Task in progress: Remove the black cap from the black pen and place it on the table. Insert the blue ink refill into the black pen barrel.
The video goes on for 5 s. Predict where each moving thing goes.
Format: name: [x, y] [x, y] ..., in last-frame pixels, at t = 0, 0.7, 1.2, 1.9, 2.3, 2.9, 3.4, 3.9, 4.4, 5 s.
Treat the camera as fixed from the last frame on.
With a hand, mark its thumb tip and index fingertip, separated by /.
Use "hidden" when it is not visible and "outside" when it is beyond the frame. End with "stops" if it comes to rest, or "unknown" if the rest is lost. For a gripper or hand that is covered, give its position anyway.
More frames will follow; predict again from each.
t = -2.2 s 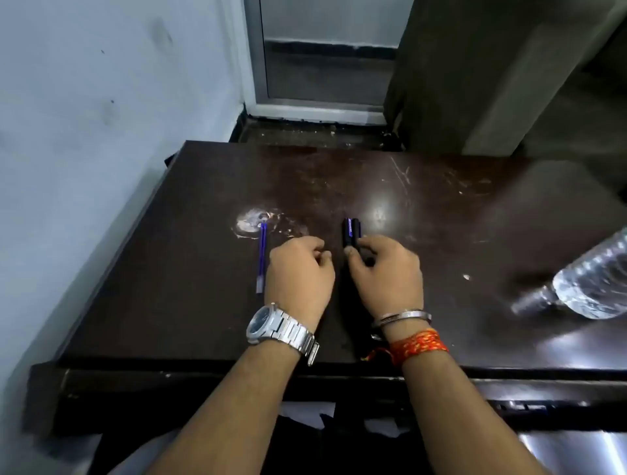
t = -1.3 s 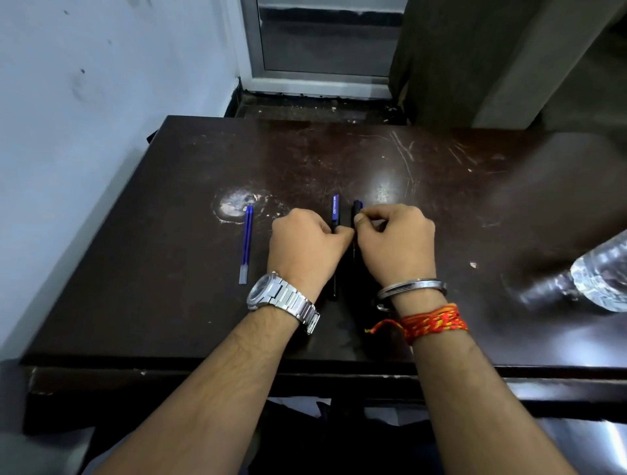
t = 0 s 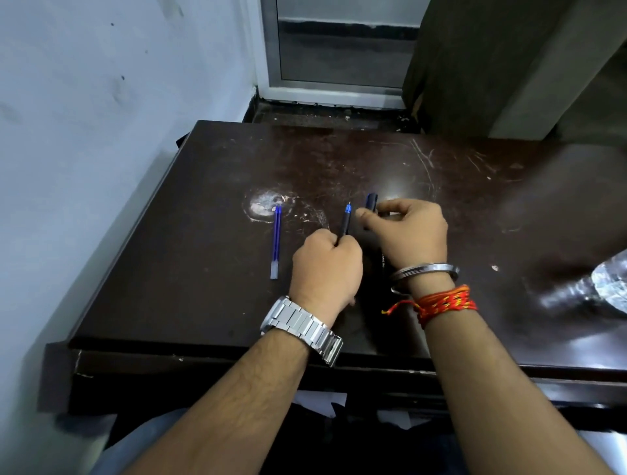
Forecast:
black pen cap with blue clip: [370, 206] hidden hidden hidden hidden hidden [365, 237] stops
black pen grip with blue tip: [347, 217] [354, 205] [353, 207] [353, 205] [354, 204] [354, 203] [375, 197] [354, 228] [355, 233] [358, 240]
blue ink refill: hidden hidden hidden hidden hidden hidden [343, 216] [336, 215] [345, 210] [374, 235]
left hand: [345, 241]/[348, 257] [355, 241]/[355, 245] [353, 240]/[355, 244] [354, 238]/[355, 242] [353, 240]/[353, 243] [349, 240]/[348, 249] [350, 242]/[342, 255] [343, 240]/[336, 255] [347, 243]/[347, 246] [343, 248]/[335, 254]
right hand: [360, 204]/[372, 212] [341, 205]/[350, 227] [356, 200]/[364, 190] [358, 204]/[364, 189] [349, 196]/[361, 193] [341, 199]/[362, 193] [370, 196]/[377, 200] [346, 226]/[352, 230] [339, 212]/[341, 227] [366, 216]/[372, 229]

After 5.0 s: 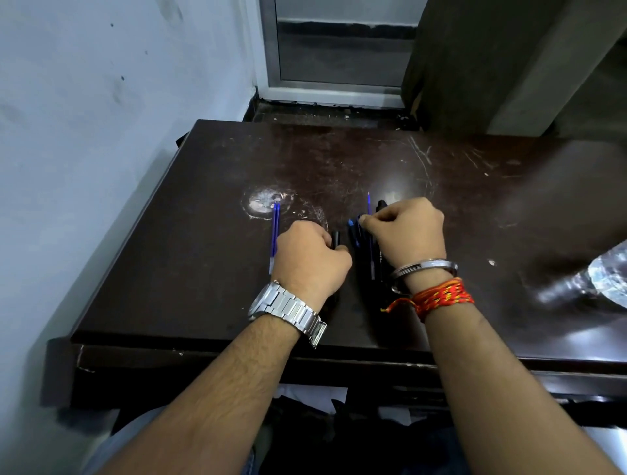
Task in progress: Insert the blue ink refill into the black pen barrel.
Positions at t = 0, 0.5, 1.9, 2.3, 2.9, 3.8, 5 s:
black pen barrel: [336, 241] [332, 236] [279, 214] [289, 220] [318, 218] [328, 226] [316, 216]
blue ink refill: [370, 230] [371, 245] hidden hidden [374, 255] stops
blue ink refill: [276, 235] [276, 235] [285, 216] [294, 222] [365, 180] [379, 166] [327, 188]
left hand: [341, 243]/[333, 250] [336, 237]/[333, 249] [284, 229]/[276, 233] [294, 230]/[282, 237] [347, 219]/[318, 244] [350, 231]/[323, 252] [325, 208]/[315, 238]
right hand: [363, 212]/[370, 225] [363, 213]/[370, 223] [339, 219]/[343, 225] [331, 219]/[336, 226] [370, 169]/[363, 183] [384, 159]/[374, 167] [347, 232]/[356, 231]

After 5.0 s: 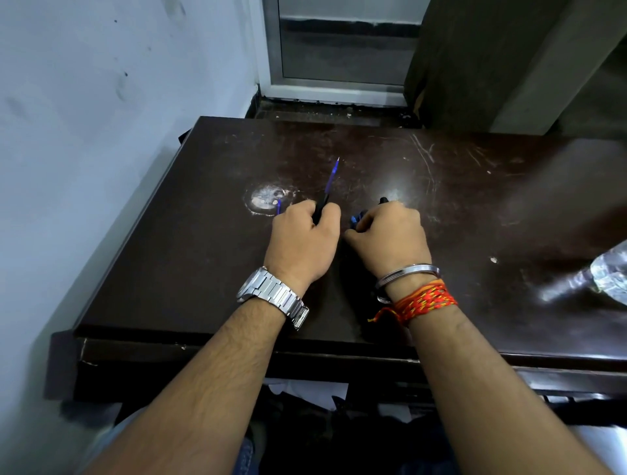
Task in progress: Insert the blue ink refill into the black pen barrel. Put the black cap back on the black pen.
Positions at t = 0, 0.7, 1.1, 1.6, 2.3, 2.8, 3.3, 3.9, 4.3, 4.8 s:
black pen barrel: [318, 213] [330, 213] [340, 228] [350, 236] [338, 220] [338, 221] [337, 217] [335, 221] stops
black pen grip with blue tip: [354, 222] [363, 188] [369, 168] [368, 162] [343, 182] [350, 185] [347, 181] [350, 180] [354, 185] [355, 184]
blue ink refill: [330, 182] [331, 183] [345, 196] [357, 205] hidden hidden hidden hidden hidden hidden
left hand: [328, 205]/[318, 235] [345, 211]/[334, 231] [354, 232]/[347, 247] [359, 242]/[348, 257] [351, 224]/[338, 245] [352, 223]/[341, 247] [350, 219]/[331, 244] [347, 220]/[334, 239] stops
right hand: [349, 229]/[358, 228] [344, 223]/[351, 226] [370, 173]/[372, 170] [369, 170]/[369, 167] [341, 188]/[344, 181] [348, 191]/[337, 186] [339, 185]/[375, 186] [333, 191]/[353, 186] [337, 187]/[363, 185] [336, 188]/[364, 185]

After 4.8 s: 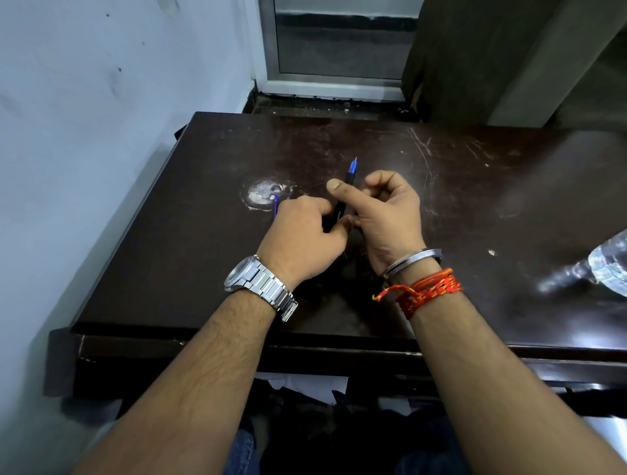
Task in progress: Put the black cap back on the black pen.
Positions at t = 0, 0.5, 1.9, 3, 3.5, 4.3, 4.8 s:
black pen cap with blue clip: hidden hidden hidden [366, 163] [356, 158] [362, 168] [344, 172]
black pen grip with blue tip: [351, 175] [349, 175] [343, 172] [344, 195] [349, 190] hidden hidden
left hand: [346, 217]/[335, 234] [345, 216]/[332, 234] [342, 215]/[325, 236] [346, 228]/[327, 245] [348, 224]/[331, 245] [340, 207]/[333, 228] [336, 209]/[326, 229]
right hand: [333, 181]/[361, 178] [332, 179]/[359, 179] [335, 185]/[335, 181] [367, 171]/[369, 167] [351, 171]/[363, 168] [349, 173]/[354, 151] [340, 177]/[357, 155]

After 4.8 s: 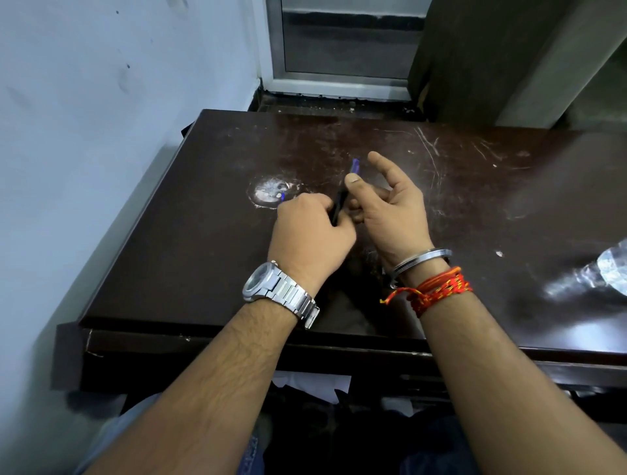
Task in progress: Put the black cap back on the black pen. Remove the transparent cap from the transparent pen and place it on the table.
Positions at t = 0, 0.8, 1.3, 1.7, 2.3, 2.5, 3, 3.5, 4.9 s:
black pen barrel: [337, 211] [294, 218] hidden hidden hidden hidden hidden hidden hidden
black pen cap with blue clip: [353, 170] [294, 199] [295, 200] [294, 199] [294, 192] stops
black pen barrel: hidden hidden hidden hidden hidden hidden [391, 246] [342, 217] [335, 210]
black pen cap with blue clip: hidden hidden hidden hidden hidden hidden [390, 204] [336, 167] [354, 229]
left hand: [344, 207]/[333, 228] [300, 219]/[285, 222] [293, 216]/[289, 217] [305, 208]/[291, 214] [313, 201]/[302, 206] [316, 199]/[308, 209] [325, 196]/[320, 207] [340, 182]/[351, 199] [350, 199]/[339, 198]
right hand: [348, 175]/[365, 154] [339, 186]/[349, 180] [341, 195]/[367, 215] [332, 198]/[354, 220] [333, 199]/[353, 216] [365, 190]/[392, 217] [395, 216]/[397, 226] [336, 199]/[336, 191] [368, 176]/[369, 206]

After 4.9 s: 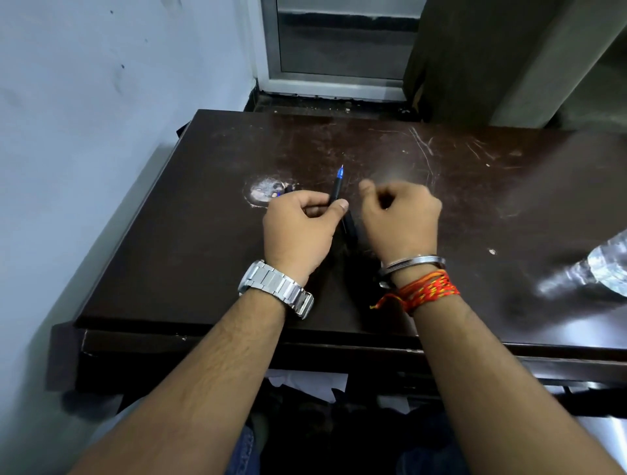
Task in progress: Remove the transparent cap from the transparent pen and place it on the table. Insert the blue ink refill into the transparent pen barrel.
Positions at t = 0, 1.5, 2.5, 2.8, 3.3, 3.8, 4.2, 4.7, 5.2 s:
black pen barrel: [330, 210] [345, 212] [346, 211] [347, 211] [352, 226] [331, 245] [335, 245] [340, 220] [330, 241]
black pen grip with blue tip: [337, 183] [350, 182] [351, 183] [350, 186] [400, 156] [358, 219] stops
blue ink refill: hidden hidden hidden hidden [362, 206] [336, 197] [342, 197] [416, 163] [393, 229]
left hand: [345, 198]/[334, 197] [356, 208]/[349, 204] [353, 208]/[348, 204] [354, 211]/[348, 206] [363, 227]/[356, 222] [345, 212]/[335, 212] [347, 215]/[340, 213] [351, 217]/[344, 213] [342, 211]/[335, 210]
right hand: [363, 175]/[364, 205] [361, 181]/[362, 171] [351, 177]/[358, 173] [351, 178]/[361, 173] [403, 154]/[420, 155] [359, 207]/[356, 210] [349, 184]/[348, 205] [423, 149]/[414, 157] [396, 206]/[392, 215]

